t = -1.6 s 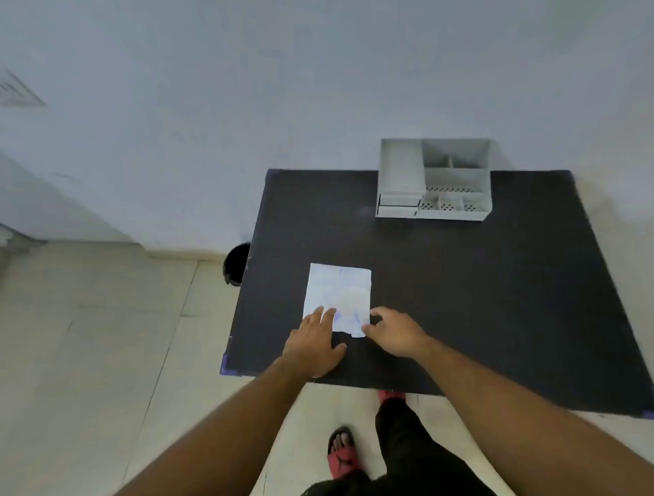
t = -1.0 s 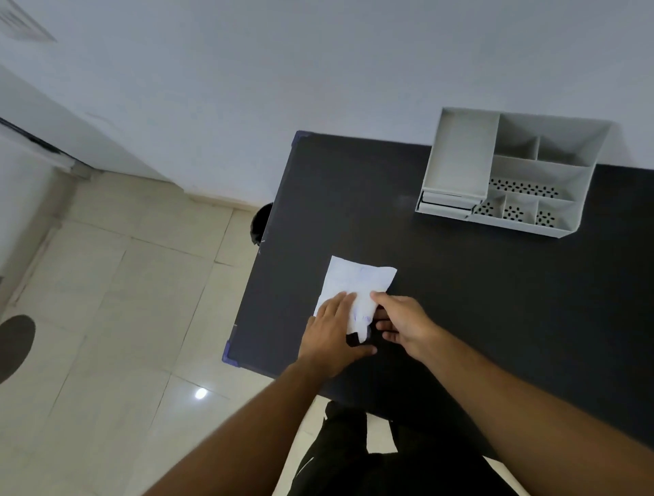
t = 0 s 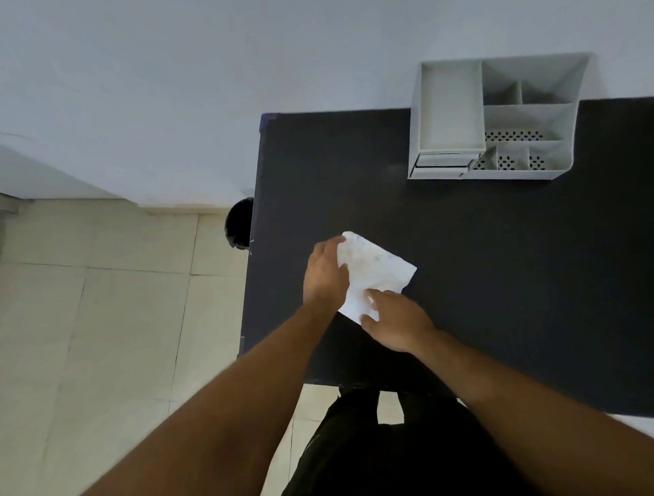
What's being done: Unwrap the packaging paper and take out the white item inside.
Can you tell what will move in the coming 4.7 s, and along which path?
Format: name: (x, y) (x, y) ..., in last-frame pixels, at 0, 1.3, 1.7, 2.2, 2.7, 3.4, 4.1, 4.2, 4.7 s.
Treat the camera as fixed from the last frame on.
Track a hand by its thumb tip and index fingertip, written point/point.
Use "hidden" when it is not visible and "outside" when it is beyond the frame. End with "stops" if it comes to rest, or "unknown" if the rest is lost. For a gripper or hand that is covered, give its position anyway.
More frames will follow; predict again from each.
white paper bag with blue print: (373, 273) (356, 267) (361, 268) (368, 269) (340, 261) (344, 264) (356, 265) (356, 265) (366, 277)
left hand: (342, 262)/(341, 238) (364, 285)/(341, 247) (364, 285)/(342, 245) (358, 287)/(342, 244) (390, 260)/(376, 257) (380, 258)/(382, 263) (366, 258)/(370, 266) (362, 256)/(366, 265) (344, 249)/(335, 247)
right hand: (361, 313)/(367, 291) (381, 260)/(377, 254) (389, 252)/(389, 248) (424, 259)/(418, 253) (394, 259)/(386, 254) (400, 255)/(392, 261) (413, 262)/(403, 263) (416, 262)/(407, 264) (421, 257)/(419, 257)

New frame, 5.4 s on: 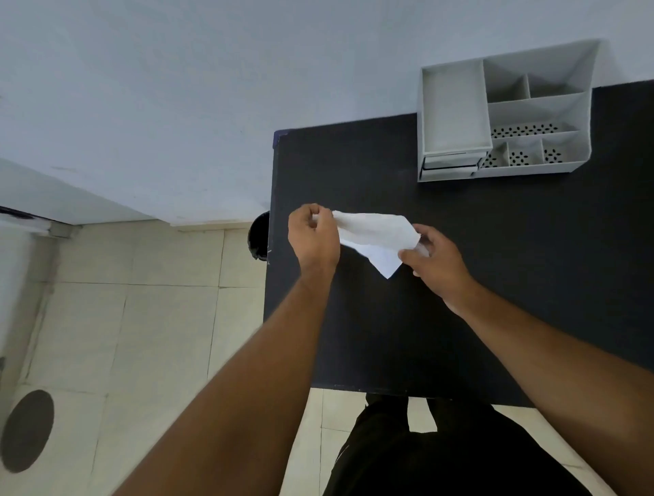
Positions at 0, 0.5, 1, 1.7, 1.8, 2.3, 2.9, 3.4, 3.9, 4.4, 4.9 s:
white paper bag with blue print: (374, 237) (354, 283) (358, 278) (394, 256) (395, 251) (397, 273) (360, 272) (357, 263) (364, 262) (381, 260) (365, 257)
white item in clear plastic: hidden hidden hidden hidden hidden hidden hidden hidden (436, 318) (440, 300) (432, 281)
left hand: (320, 214)/(327, 212) (325, 271)/(313, 278) (309, 261)/(316, 270) (374, 232)/(368, 247) (376, 231)/(370, 246) (375, 236)/(368, 250) (312, 257)/(302, 249) (413, 293)/(397, 272) (394, 282)/(394, 284) (390, 284)/(388, 283) (410, 270)/(405, 243)
right hand: (403, 252)/(410, 227) (411, 272)/(402, 276) (408, 268)/(407, 261) (422, 272)/(432, 253) (423, 273)/(432, 251) (436, 267)/(443, 246) (410, 282)/(406, 261) (417, 271)/(417, 249) (433, 283)/(438, 267) (434, 274)/(431, 275) (429, 263)/(428, 264)

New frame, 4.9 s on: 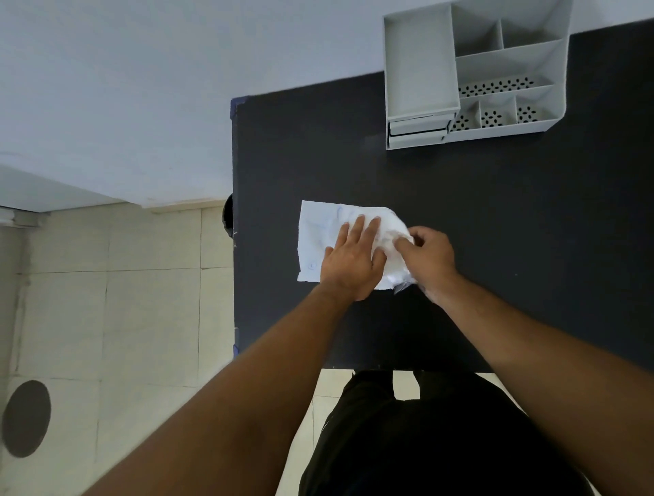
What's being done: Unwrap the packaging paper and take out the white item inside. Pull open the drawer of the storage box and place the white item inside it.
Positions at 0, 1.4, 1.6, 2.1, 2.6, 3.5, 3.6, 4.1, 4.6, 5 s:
white paper bag with blue print: (332, 235) (321, 242) (320, 238) (324, 239) (320, 239) (316, 236) (314, 239) (336, 255) stops
white item in clear plastic: (401, 256) (399, 249) (396, 256) (392, 255) (398, 254) (414, 229) (419, 220) (414, 180) (329, 125) (298, 131)
left hand: (378, 246)/(374, 218) (364, 245)/(344, 217) (368, 260)/(346, 230) (351, 262)/(343, 239) (345, 263)/(335, 237) (358, 254)/(338, 230) (367, 249)/(342, 219) (370, 204)/(396, 208) (321, 146)/(326, 142) (302, 154)/(290, 143)
right hand: (398, 238)/(396, 239) (389, 244)/(406, 229) (389, 262)/(400, 242) (388, 263)/(392, 239) (394, 264)/(403, 245) (433, 238)/(434, 225) (439, 230)/(441, 216) (432, 192)/(432, 188) (364, 174)/(386, 158) (347, 186)/(350, 190)

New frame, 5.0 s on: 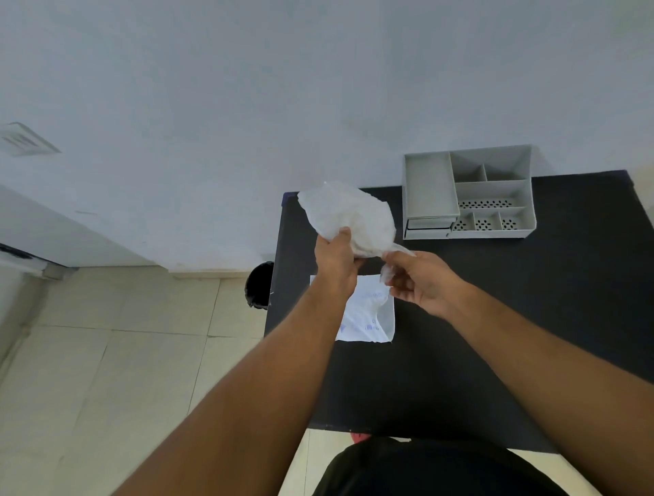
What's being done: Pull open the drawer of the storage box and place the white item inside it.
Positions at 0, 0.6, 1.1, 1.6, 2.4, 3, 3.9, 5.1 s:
white item in clear plastic: (348, 217) (371, 230) (370, 236) (376, 239) (370, 242) (372, 241) (370, 259) (431, 253)
gray storage box drawer: (430, 222) (430, 222) (430, 222) (430, 222) (435, 216) (442, 243) (437, 249) hidden
left hand: (349, 232)/(339, 224) (366, 253)/(371, 248) (380, 255)/(367, 241) (388, 254)/(371, 244) (375, 255)/(359, 250) (375, 257)/(360, 250) (374, 275)/(361, 266) (420, 263)/(397, 254)
right hand: (382, 256)/(382, 260) (390, 251)/(384, 243) (406, 240)/(427, 225) (389, 254)/(396, 245) (429, 221)/(425, 224) (436, 273)/(431, 279) (432, 288)/(428, 289) (462, 261)/(465, 252)

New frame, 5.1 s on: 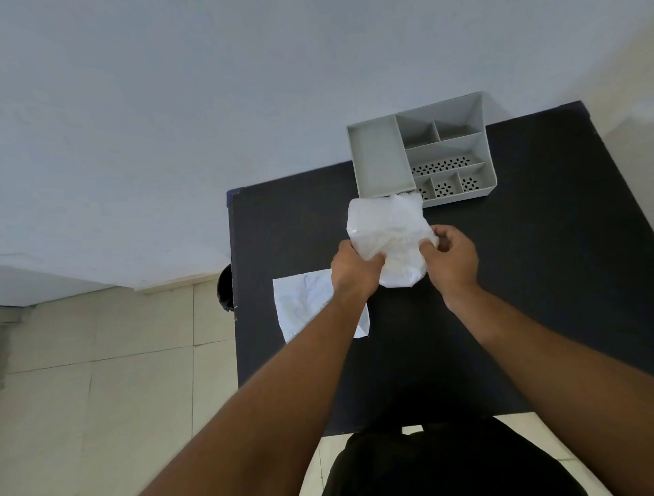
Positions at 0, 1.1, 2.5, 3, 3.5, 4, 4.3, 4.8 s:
white item in clear plastic: (391, 237) (385, 217) (391, 218) (390, 216) (389, 220) (394, 231) (389, 224) (388, 221)
left hand: (382, 250)/(357, 243) (396, 248)/(383, 226) (383, 259)/(374, 227) (390, 249)/(377, 216) (390, 250)/(375, 223) (401, 273)/(376, 230) (391, 257)/(376, 228) (385, 252)/(380, 226)
right hand: (425, 241)/(427, 229) (392, 251)/(393, 222) (387, 249)/(392, 229) (393, 248)/(388, 218) (392, 251)/(399, 231) (408, 257)/(410, 230) (400, 247)/(394, 224) (406, 265)/(394, 230)

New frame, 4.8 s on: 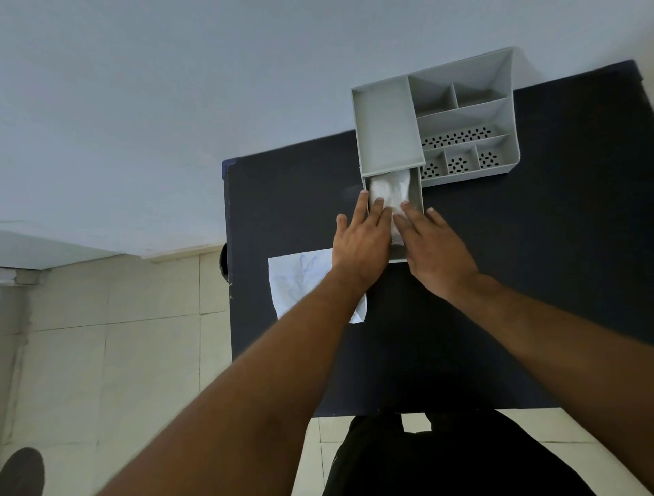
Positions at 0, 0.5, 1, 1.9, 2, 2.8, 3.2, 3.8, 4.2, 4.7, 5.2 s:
gray storage box drawer: (396, 213) (396, 213) (396, 213) (396, 213) (390, 208) (393, 201) (387, 198) (394, 192) stops
left hand: (386, 235)/(383, 206) (395, 243)/(382, 208) (391, 264)/(372, 220) (396, 257)/(381, 213) (394, 254)/(380, 213) (400, 237)/(380, 197) (392, 227)/(377, 196) (396, 219)/(385, 224) (393, 217)/(382, 198) (402, 229)/(394, 209) (396, 233)/(387, 212)
right hand: (409, 250)/(397, 211) (398, 244)/(400, 207) (409, 256)/(405, 231) (405, 258)/(402, 226) (397, 255)/(399, 226) (404, 236)/(395, 200) (411, 237)/(402, 199) (411, 232)/(414, 201) (408, 237)/(405, 192) (414, 222)/(413, 190) (410, 236)/(409, 205)

